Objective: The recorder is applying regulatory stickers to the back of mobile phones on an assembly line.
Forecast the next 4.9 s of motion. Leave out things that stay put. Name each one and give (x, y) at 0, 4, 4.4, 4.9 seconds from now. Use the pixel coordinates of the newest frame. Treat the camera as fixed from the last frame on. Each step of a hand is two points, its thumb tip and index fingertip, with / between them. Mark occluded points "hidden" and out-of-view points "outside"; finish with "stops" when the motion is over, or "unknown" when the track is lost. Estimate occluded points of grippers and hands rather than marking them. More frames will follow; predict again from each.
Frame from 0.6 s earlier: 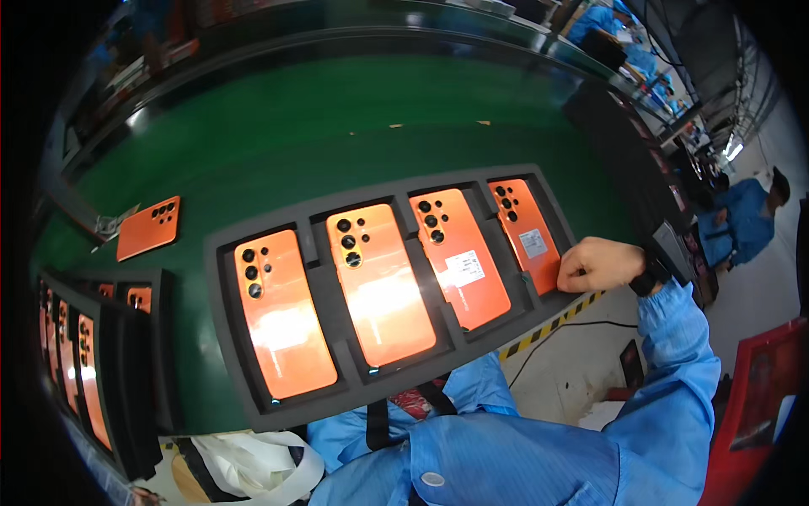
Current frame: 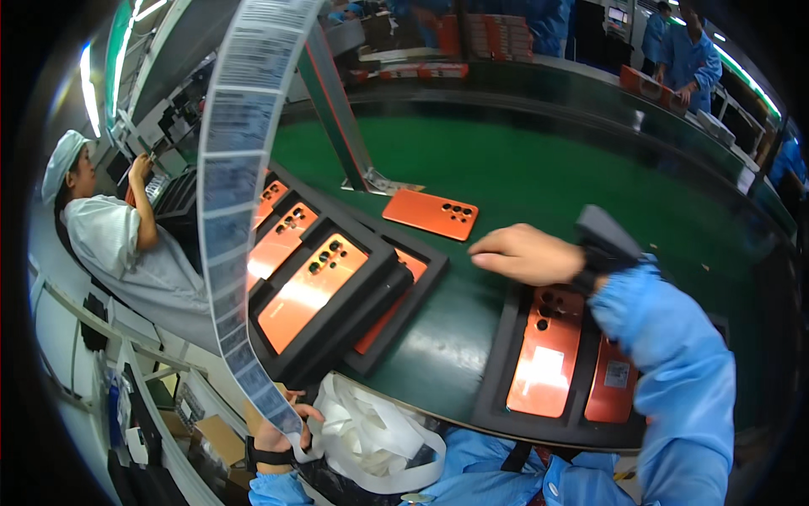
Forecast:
loose orange phone: (430, 214) outside outside outside
long white strip of stickers: (230, 215) (490, 269) stops
left hand: (278, 399)/(295, 392) outside (481, 391)/(488, 371) (483, 311)/(473, 288)
right hand: (485, 261)/(483, 253) (560, 135)/(548, 135) (487, 165)/(483, 164) (398, 160)/(369, 132)

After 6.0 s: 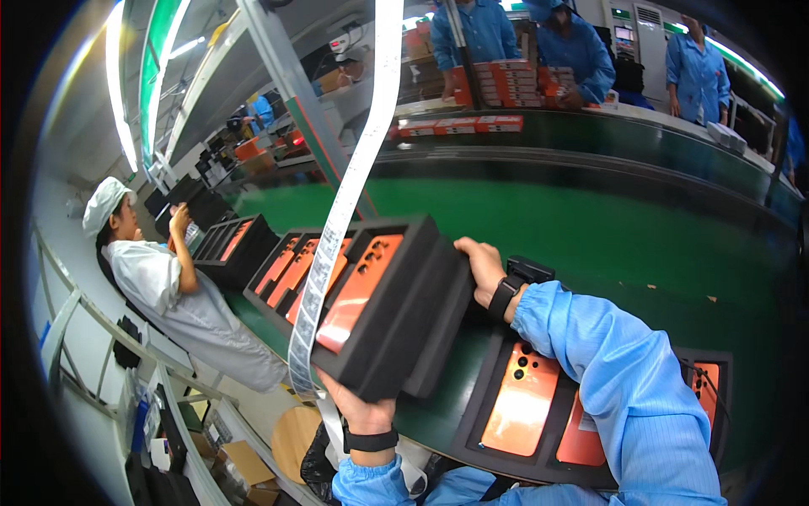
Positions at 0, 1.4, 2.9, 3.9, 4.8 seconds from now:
stack of black foam phone trays: (386, 316) (585, 290) (615, 262) stops
black foam tray of four orange phones: (326, 278) (592, 235) (622, 252) (621, 397) (600, 397)
black foam tray of four labelled orange phones: (594, 417) (594, 417) (626, 412) hidden hidden
left hand: (317, 358)/(351, 330) (456, 250)/(467, 267) (482, 350)/(488, 313) (432, 418)/(443, 389) (457, 342)/(435, 296)
right hand: (456, 239)/(450, 250) (713, 261)/(705, 260) (716, 409)/(724, 369) (739, 435)/(742, 410) (756, 412)/(768, 376)

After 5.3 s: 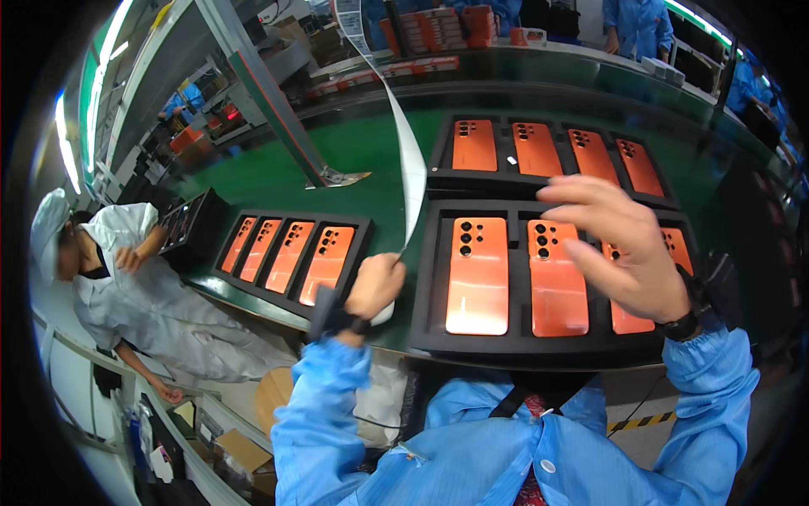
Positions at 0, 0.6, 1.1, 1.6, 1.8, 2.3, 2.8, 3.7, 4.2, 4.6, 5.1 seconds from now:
long white strip of stickers: (407, 152) (351, 225) (358, 196) (372, 184) (380, 188) (428, 176) (462, 173) (480, 162) (449, 169) stops
grey regulatory sticker: hidden hidden (387, 301) (399, 297) (397, 304) (502, 233) (523, 223) (544, 199) (480, 274) stops
clear protective film: hidden hidden hidden hidden hidden (475, 247) (475, 247) (485, 248) (481, 232) stops
left hand: (400, 262)/(395, 270) (375, 356)/(395, 346) (378, 309)/(400, 310) (387, 306)/(419, 303) (385, 302)/(413, 298) (428, 322)/(443, 305) (447, 337)/(466, 330) (459, 322)/(464, 314) (459, 186)/(462, 189) (452, 184)/(454, 194) (453, 185)/(455, 194)
right hand: (575, 246)/(560, 218) (356, 197)/(369, 189) (405, 316)/(395, 289) (424, 316)/(412, 303) (428, 319)/(413, 307) (540, 251)/(531, 230) (547, 233)/(549, 219) (562, 207)/(558, 204) (488, 284)/(496, 278) stops

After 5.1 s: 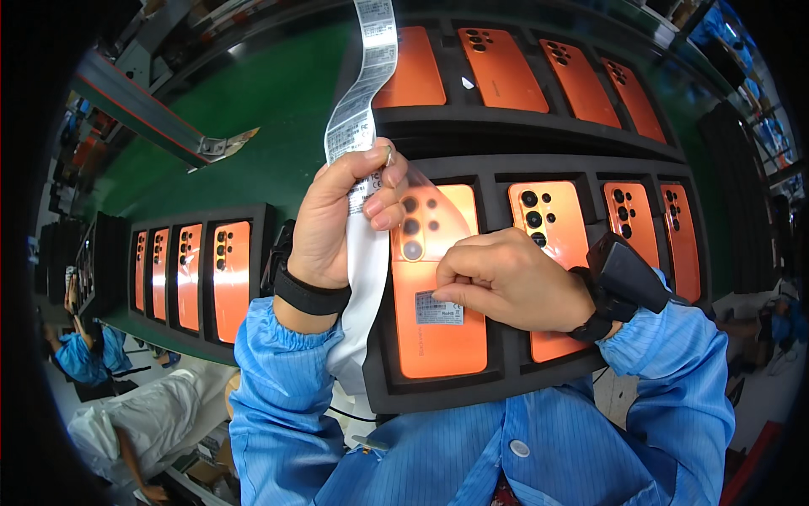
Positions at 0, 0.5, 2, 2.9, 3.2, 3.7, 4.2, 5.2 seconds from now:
long white strip of stickers: (350, 130) (350, 131) (372, 189) (475, 140) (476, 161) (480, 162) (423, 164) (496, 125)
grey regulatory sticker: hidden hidden hidden (679, 295) (683, 274) (665, 237) (656, 204) (585, 301)
clear protective film: (430, 221) (428, 223) (462, 256) (462, 256) (462, 256) (462, 256) (462, 256) hidden
clear protective film: hidden hidden hidden (582, 273) (582, 273) (588, 255) (570, 255) (565, 219)
left hand: (372, 148)/(377, 162) (370, 147)/(379, 162) (446, 386)/(484, 314) (517, 357)/(532, 329) (522, 359)/(535, 343) (526, 351)/(542, 330) (519, 359)/(528, 339) (530, 173)/(528, 183)
right hand: (446, 294)/(457, 287) (445, 293)/(458, 287) (473, 374)/(464, 342) (665, 308)/(686, 254) (678, 265)/(690, 249) (667, 236)/(672, 219) (661, 206)/(656, 191) (581, 294)/(580, 284)

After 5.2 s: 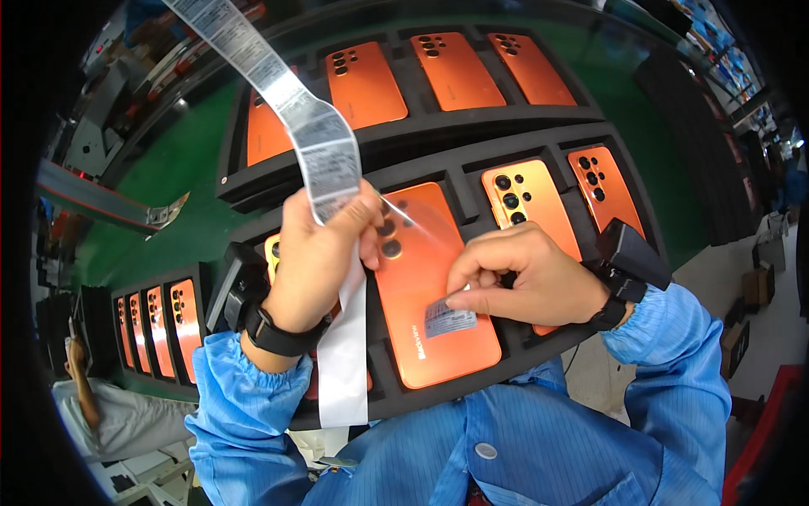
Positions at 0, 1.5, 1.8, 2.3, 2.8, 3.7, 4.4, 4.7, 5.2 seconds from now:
long white strip of stickers: (326, 158) (325, 157) (326, 156) (318, 159) (286, 149) (291, 173) (357, 157) (372, 159) (388, 150)
grey regulatory sticker: (450, 315) (430, 306) (428, 305) (421, 306) (428, 302) stops
grey regulatory sticker: hidden hidden hidden hidden hidden (433, 323) (445, 342) (460, 350) (660, 257)
clear protective film: (420, 230) (412, 237) (410, 236) (412, 238) (389, 232) (449, 230) (449, 230) (449, 230) hidden
left hand: (371, 193)/(377, 203) (366, 179)/(374, 187) (364, 180)/(373, 189) (361, 180)/(369, 193) (295, 173)/(332, 179) (419, 348)/(443, 283) (419, 280)/(459, 249) (442, 287)/(473, 258) (518, 304)/(526, 281)
right hand: (459, 305)/(460, 293) (440, 294)/(446, 286) (440, 294)/(446, 286) (445, 308)/(449, 287) (410, 273)/(376, 173) (450, 362)/(436, 329) (486, 347)/(480, 325) (504, 357)/(502, 345) (671, 263)/(690, 222)

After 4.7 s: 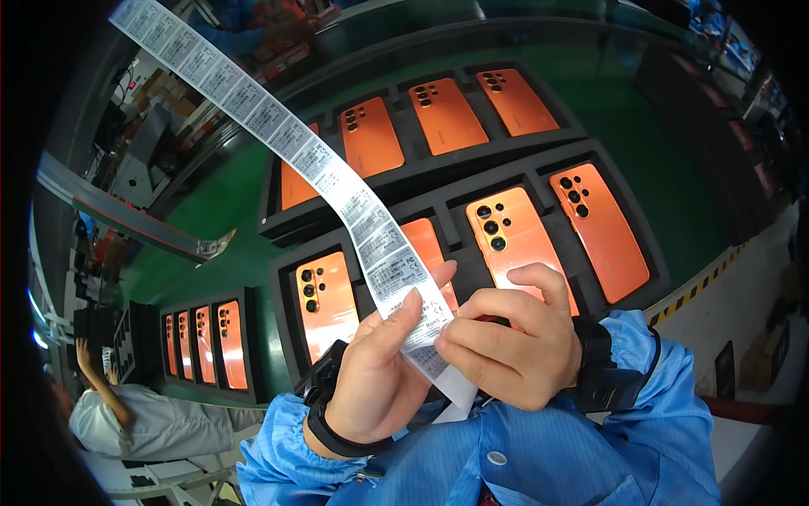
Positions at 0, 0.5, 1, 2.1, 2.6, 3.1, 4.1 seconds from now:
long white strip of stickers: (354, 202) (375, 194) (378, 232) (434, 134) (418, 146) stops
grey regulatory sticker: (427, 344) (586, 251) (575, 197) (581, 208) (528, 283) (526, 281) (521, 277)
clear protective film: (518, 247) (518, 247) (523, 253) (524, 240) (501, 211) stops
left hand: (408, 292)/(447, 273) (495, 313)/(502, 293) (508, 345)/(509, 329) (499, 239)/(499, 242) (460, 171)/(462, 184) stops
right hand: (468, 353)/(459, 340) (609, 256)/(620, 212) (600, 205)/(604, 187) (585, 195)/(577, 198) (529, 270)/(534, 266) (527, 269)/(529, 264) (524, 291)/(508, 241)

